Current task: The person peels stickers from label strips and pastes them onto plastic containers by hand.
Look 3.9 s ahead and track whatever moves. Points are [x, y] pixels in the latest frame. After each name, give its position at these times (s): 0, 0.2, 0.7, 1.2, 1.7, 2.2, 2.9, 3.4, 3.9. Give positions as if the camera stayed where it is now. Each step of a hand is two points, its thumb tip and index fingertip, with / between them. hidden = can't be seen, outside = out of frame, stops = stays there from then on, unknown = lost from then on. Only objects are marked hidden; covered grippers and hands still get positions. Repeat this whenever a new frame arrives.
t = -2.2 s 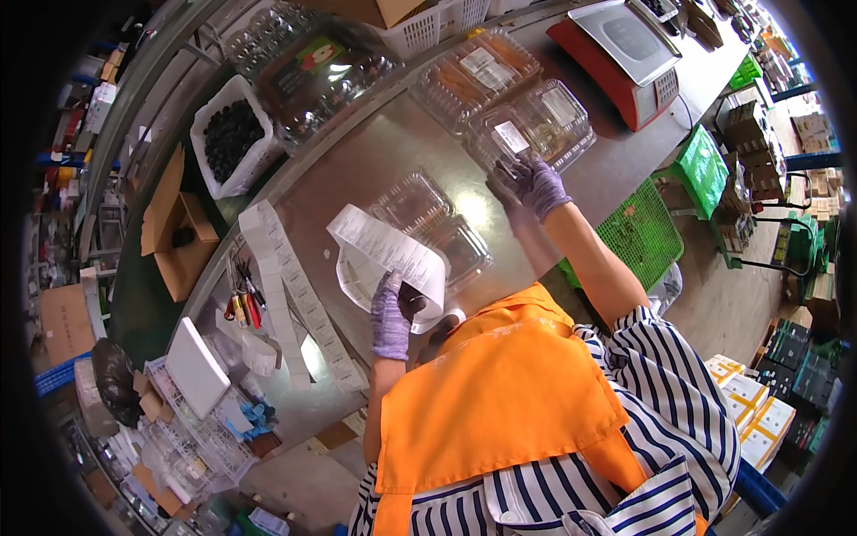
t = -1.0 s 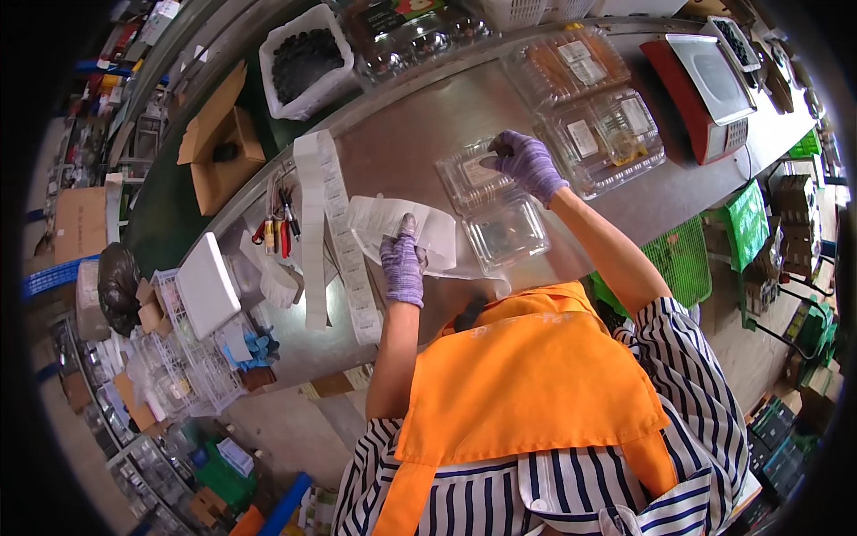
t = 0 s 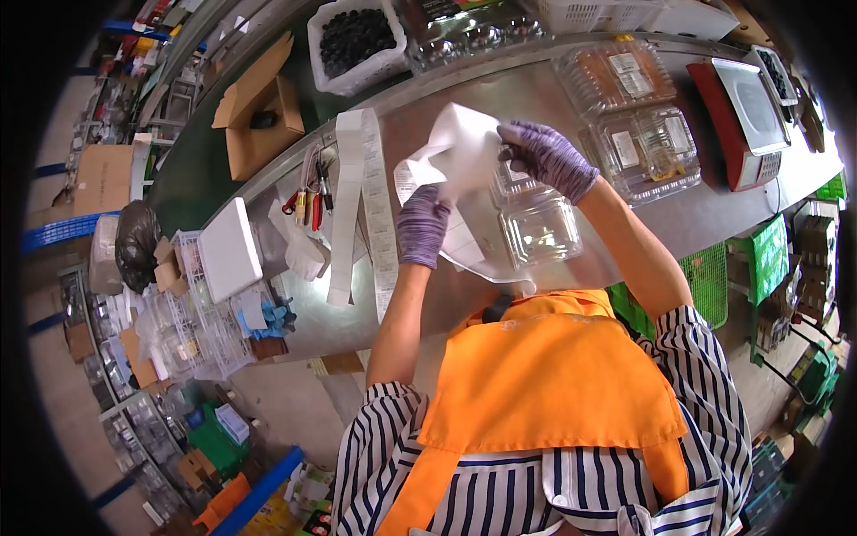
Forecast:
clear plastic clamshell container: [530, 204] [530, 204] [530, 204] [530, 204] [530, 204] [530, 204] [534, 204] [659, 139] [646, 146]
white label strip: [457, 153] [406, 154] [435, 174] [421, 192] [451, 214] [453, 211] [453, 207] [469, 215] [479, 218]
left hand: [442, 199]/[438, 191] [437, 179]/[438, 203] [462, 190]/[461, 204] [452, 220]/[455, 198] [502, 261]/[495, 253] [503, 261]/[498, 249] [509, 244]/[513, 249] [517, 243]/[519, 232] [500, 222]/[513, 217]
right hand: [508, 133]/[499, 137] [495, 163]/[492, 139] [492, 213]/[481, 191] [550, 232]/[556, 220] [570, 221]/[577, 203] [586, 201]/[582, 203] [575, 201]/[575, 207] [645, 175]/[637, 164] [662, 171]/[636, 178]

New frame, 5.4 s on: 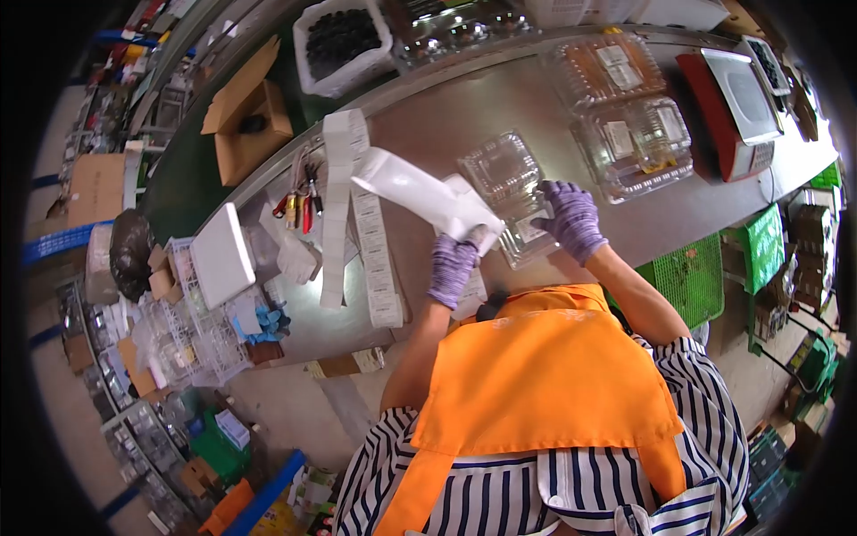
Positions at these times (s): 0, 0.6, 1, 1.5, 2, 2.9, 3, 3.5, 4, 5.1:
clear plastic clamshell container: [513, 196] [513, 196] [513, 196] [513, 196] [513, 196] [519, 195] [519, 191] [653, 135] [638, 142] [638, 142]
white label strip: [426, 197] [461, 225] [480, 224] [444, 252] [456, 209] [460, 213] [459, 215] [476, 225] [467, 211] [449, 189]
left hand: [482, 230]/[481, 232] [460, 223]/[462, 229] [475, 212]/[474, 228] [398, 236]/[393, 204] [492, 256]/[480, 240] [487, 260]/[484, 251] [485, 258]/[482, 249] [497, 232]/[496, 227] [485, 208]/[489, 215] [482, 208]/[474, 237]
right hand: [537, 218]/[546, 188] [499, 232]/[495, 198] [505, 225]/[495, 207] [506, 164]/[517, 146] [547, 187]/[554, 165] [557, 215]/[554, 215] [564, 214]/[559, 209] [646, 160]/[635, 153] [554, 234]/[551, 199] [523, 238]/[512, 211]

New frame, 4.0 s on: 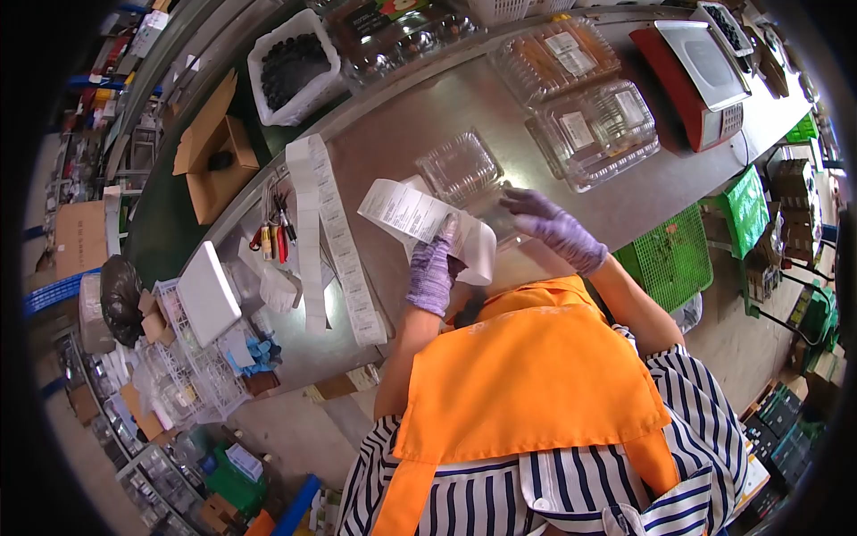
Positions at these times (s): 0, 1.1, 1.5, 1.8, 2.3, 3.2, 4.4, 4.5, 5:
white label strip: [428, 222] [405, 205] [404, 193] [436, 230] [422, 209] [418, 226] [416, 192] [413, 209] [409, 211]
left hand: [444, 217]/[451, 223] [442, 218]/[438, 248] [445, 223]/[441, 221] [385, 219]/[391, 204] [418, 221]/[422, 232] [431, 237]/[433, 240] [421, 212]/[420, 207] [415, 213]/[416, 212] [403, 209]/[402, 215]
right hand: [518, 233]/[511, 199] [484, 242]/[470, 217] [476, 254]/[456, 238] [472, 231]/[467, 201] [467, 224]/[453, 179] [474, 253]/[465, 241] [447, 208]/[447, 182] [449, 221]/[438, 196] [445, 212]/[439, 200]

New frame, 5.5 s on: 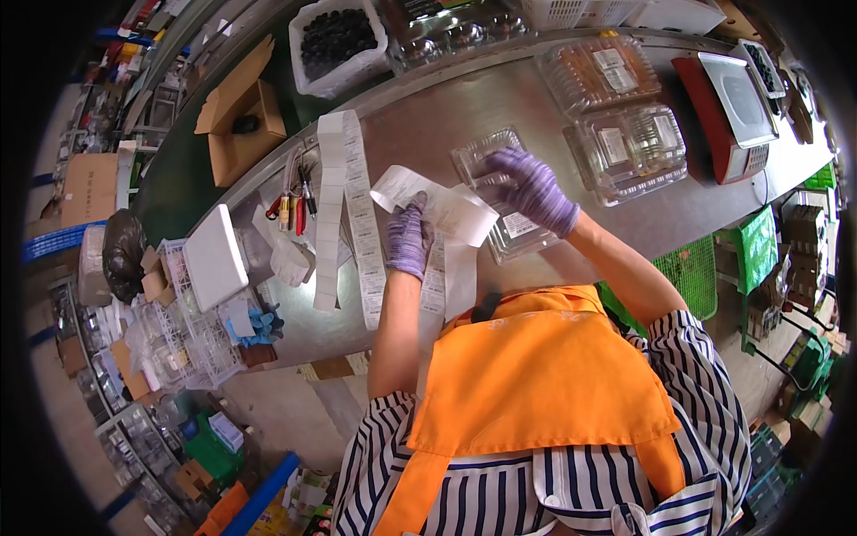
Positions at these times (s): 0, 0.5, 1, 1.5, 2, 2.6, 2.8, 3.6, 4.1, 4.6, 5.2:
clear plastic clamshell container: [506, 196] [506, 196] [506, 196] [506, 196] [523, 193] [590, 133] [649, 138] [633, 143] stops
white label strip: [435, 205] [421, 222] [447, 214] [455, 218] [469, 223] [495, 225] [493, 222] [505, 223] [472, 204] [449, 169] [359, 211]
left hand: [422, 194]/[418, 201] [391, 204]/[391, 192] [480, 248]/[475, 234] [487, 257]/[487, 254] [485, 241]/[489, 241] [520, 249]/[517, 234] [512, 241]/[510, 229] [485, 204]/[484, 220] [439, 179]/[439, 184] [393, 157]/[403, 163] [460, 252]/[445, 246]
right hand: [486, 188]/[481, 175] [502, 156]/[504, 144] [512, 153]/[518, 127] [562, 201]/[562, 194] [558, 199]/[560, 200] [614, 186]/[605, 167] [644, 165]/[631, 160] [533, 223]/[529, 181] [503, 200]/[500, 187] [495, 164]/[492, 153] [497, 162]/[501, 130]

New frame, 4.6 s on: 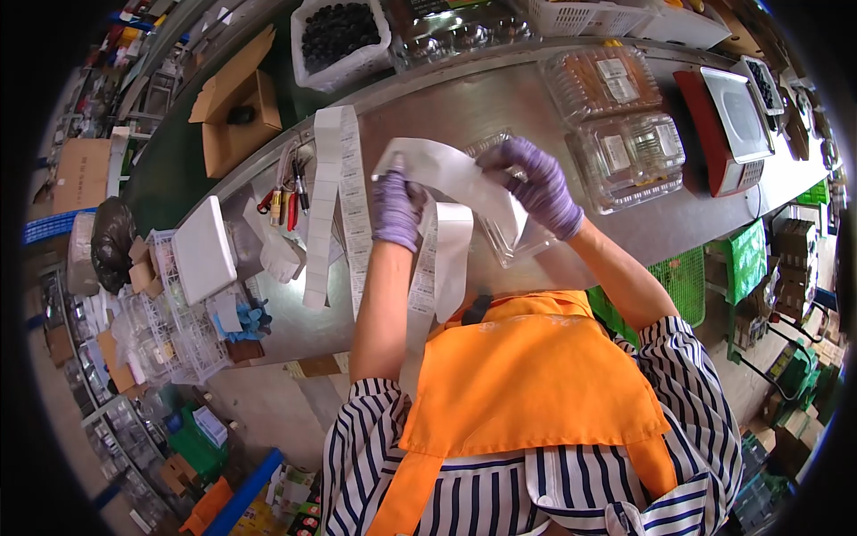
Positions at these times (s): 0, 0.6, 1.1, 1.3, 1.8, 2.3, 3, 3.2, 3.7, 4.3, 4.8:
clear plastic clamshell container: [509, 201] [509, 201] [509, 201] [509, 201] [509, 201] [509, 201] [509, 201] [509, 201] [510, 201] [511, 194] [641, 146]
white label strip: [453, 172] [416, 213] stops
white label strip: hidden [453, 239] [445, 205] [448, 216] [452, 225] [437, 180] [437, 206] stops
left hand: [393, 156]/[402, 162] [455, 254]/[440, 248] [425, 209]/[435, 221] [439, 209]/[441, 216] [425, 175]/[423, 187] [412, 180]/[399, 166] [491, 261]/[489, 233] [487, 261]/[487, 235] [472, 246]/[476, 238] [498, 242]/[502, 238] [492, 249]/[494, 238]
right hand: [498, 169]/[495, 158] [496, 165]/[502, 134] [471, 215]/[466, 211] [467, 223]/[465, 211] [472, 205]/[466, 188] [525, 224]/[534, 208] [557, 221]/[564, 212] [560, 222]/[567, 213] [553, 209]/[561, 207] [553, 220]/[549, 217] [638, 178]/[626, 169]

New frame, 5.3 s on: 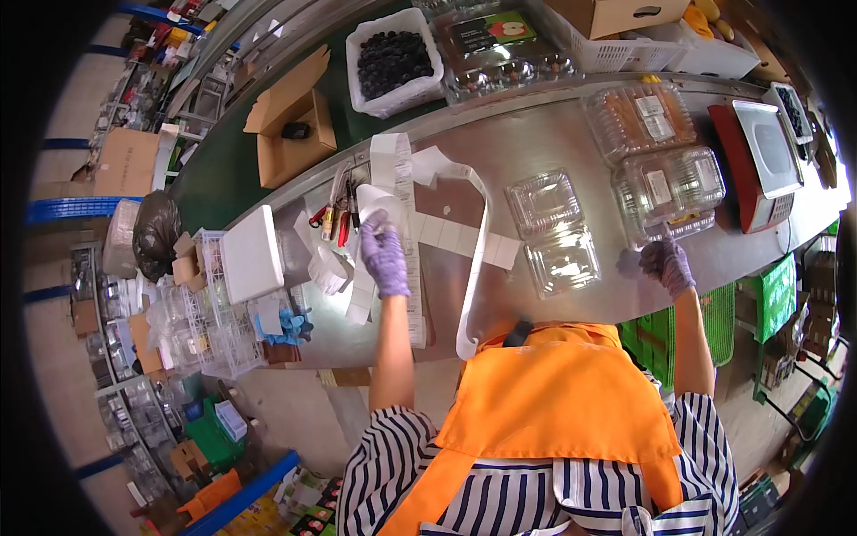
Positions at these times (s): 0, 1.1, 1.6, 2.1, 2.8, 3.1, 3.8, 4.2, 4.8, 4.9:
white label strip: [438, 232] [438, 232] [438, 232] [438, 232] [423, 226] [420, 196] [506, 245] [506, 252] [476, 241] [451, 231]
white label strip: [482, 214] [499, 180] [534, 156] [449, 193] stops
left hand: [397, 218]/[391, 212] [470, 162]/[473, 172] [413, 100]/[416, 99] [366, 224]/[358, 214] [353, 202]/[366, 207] [427, 212]/[422, 194] [501, 241]/[503, 251] [500, 237]/[502, 249] [483, 238]/[487, 239] [472, 244]/[480, 229]
right hand: [661, 227]/[648, 248] [505, 187]/[498, 169] [579, 212]/[580, 198] [577, 260]/[586, 243] [569, 265]/[586, 234] [561, 249]/[575, 228] [532, 261]/[524, 225] [531, 261]/[529, 243] [548, 234]/[549, 225] [563, 203]/[567, 194]

